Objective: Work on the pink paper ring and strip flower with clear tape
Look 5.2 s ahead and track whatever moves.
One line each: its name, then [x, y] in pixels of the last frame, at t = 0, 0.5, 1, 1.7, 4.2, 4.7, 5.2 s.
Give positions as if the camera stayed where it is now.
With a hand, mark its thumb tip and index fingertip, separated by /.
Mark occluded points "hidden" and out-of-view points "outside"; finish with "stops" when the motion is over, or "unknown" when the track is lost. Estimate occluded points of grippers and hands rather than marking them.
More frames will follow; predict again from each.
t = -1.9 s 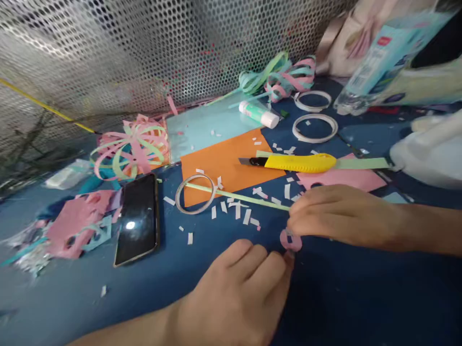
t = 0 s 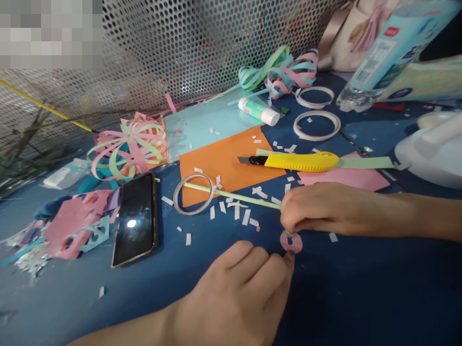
right hand: [295, 233]/[300, 240] [298, 233]/[298, 239] [300, 238]/[298, 241] [294, 229]/[300, 231] [311, 195]/[300, 209] [310, 197]/[298, 207] [303, 199]/[295, 197]

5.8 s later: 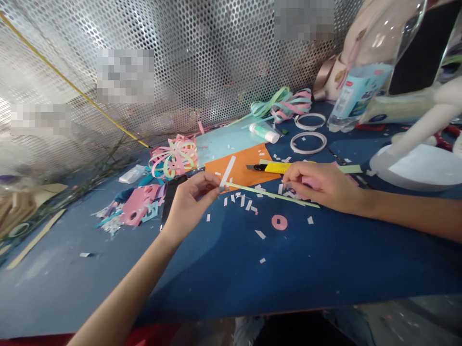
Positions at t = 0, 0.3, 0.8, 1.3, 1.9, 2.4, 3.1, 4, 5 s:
thin tape roll: [227, 172] [240, 161] [214, 157] [249, 182] [248, 192] [252, 200] [258, 208] stops
left hand: [222, 190]/[220, 186] [233, 179]/[230, 176] [207, 173]/[204, 172] [231, 191]/[231, 189] [245, 206]/[246, 205] [262, 220]/[258, 224] [278, 227]/[275, 232] [278, 227]/[275, 231] [264, 221]/[267, 229]
right hand: [289, 186]/[297, 188] [285, 190]/[287, 192] [291, 187]/[304, 191] [290, 190]/[294, 193] [294, 203]/[289, 205] [284, 205]/[279, 196] [284, 209]/[285, 210] [282, 210]/[286, 208] [281, 214]/[280, 208]

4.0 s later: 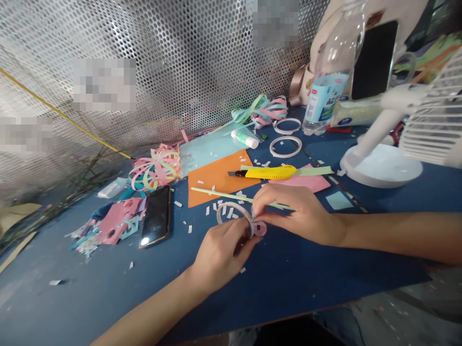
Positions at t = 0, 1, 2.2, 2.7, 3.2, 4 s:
thin tape roll: [235, 218] [237, 220] [223, 212] [213, 205] stops
left hand: [256, 236]/[253, 240] [243, 231]/[246, 239] [236, 227]/[237, 232] [219, 211]/[213, 205] [244, 221]/[245, 220] [249, 217]/[255, 219]
right hand: [257, 219]/[259, 217] [256, 223]/[253, 217] [256, 206]/[250, 193] [258, 206]/[253, 195] [262, 214]/[252, 203] [261, 212]/[255, 200]

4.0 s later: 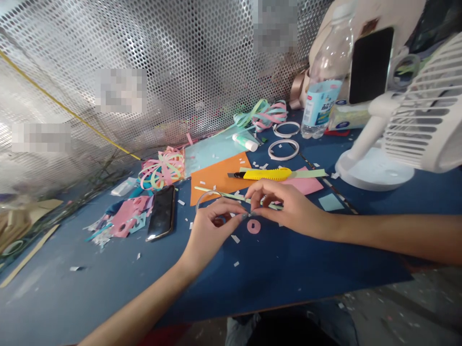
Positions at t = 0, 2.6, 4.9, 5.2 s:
left hand: [242, 215]/[248, 217] [244, 251]/[251, 237] [239, 235]/[236, 249] [238, 240]/[233, 255]
right hand: [253, 211]/[248, 200] [248, 213]/[242, 212] unknown

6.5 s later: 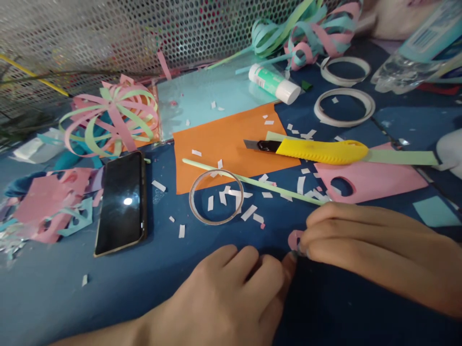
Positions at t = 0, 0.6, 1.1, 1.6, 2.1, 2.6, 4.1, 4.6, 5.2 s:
pink paper ring: [296, 240] [296, 240] [296, 240] [296, 240] [296, 240] [296, 240] [296, 240] [292, 251] [289, 273]
left hand: [280, 291]/[281, 283] [279, 286]/[269, 297] [280, 291]/[287, 272] [280, 293]/[290, 268] [280, 290]/[286, 272] [278, 293]/[293, 262] [275, 298]/[291, 261] [274, 288]/[285, 271] [305, 297]/[279, 279]
right hand: [333, 255]/[307, 260] [333, 258]/[303, 262] [323, 248]/[302, 257] [327, 252]/[303, 257] [321, 250]/[298, 257] [330, 227]/[326, 235] unknown

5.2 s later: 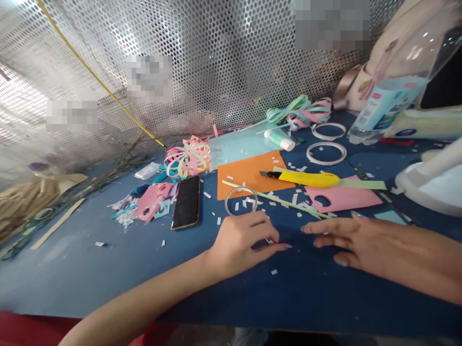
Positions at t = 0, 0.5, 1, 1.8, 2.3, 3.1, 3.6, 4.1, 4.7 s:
pink paper ring: [284, 246] [274, 228] [276, 232] [272, 227] [272, 228] [274, 226] [276, 224] [278, 228] [278, 230]
left hand: [287, 245]/[276, 243] [267, 225]/[266, 227] [269, 233]/[268, 230] [265, 224]/[265, 226] [264, 224]/[269, 215] [267, 219]/[270, 213] [262, 218]/[270, 216] [266, 222]/[269, 216] [264, 222]/[272, 217]
right hand: [346, 222]/[317, 229] [311, 218]/[296, 223] [307, 203]/[288, 203] [303, 209]/[280, 211] [304, 208]/[281, 204] [305, 212]/[276, 220] [307, 210]/[274, 223] [308, 213]/[275, 224] [306, 199]/[278, 200]

